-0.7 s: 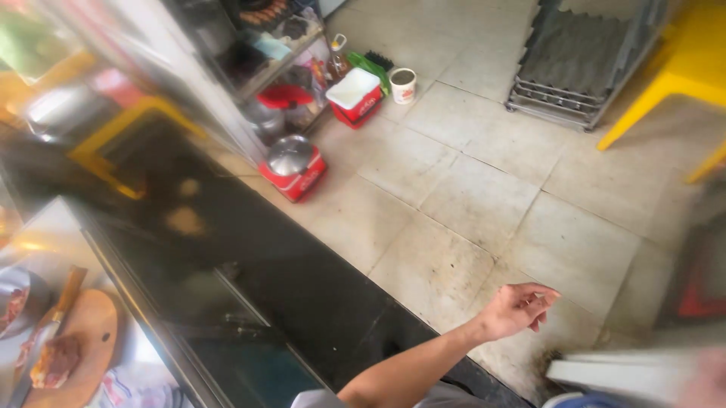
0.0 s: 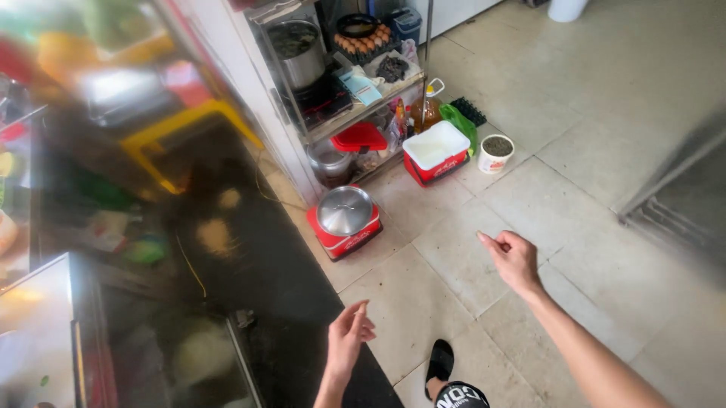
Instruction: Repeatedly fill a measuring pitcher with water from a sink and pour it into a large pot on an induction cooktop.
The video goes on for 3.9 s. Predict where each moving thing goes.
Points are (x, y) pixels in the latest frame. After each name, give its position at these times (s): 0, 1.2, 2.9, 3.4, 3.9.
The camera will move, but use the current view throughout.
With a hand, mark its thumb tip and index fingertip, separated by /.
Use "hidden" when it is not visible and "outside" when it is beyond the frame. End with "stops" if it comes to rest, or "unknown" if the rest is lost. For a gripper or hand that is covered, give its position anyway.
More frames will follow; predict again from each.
left hand: (365, 305)/(371, 299) (352, 95)/(352, 98) unknown
right hand: (484, 235)/(502, 252) (359, 75)/(359, 80) (289, 6)/(290, 6) (288, 6)/(290, 7) (318, 48)/(320, 50)

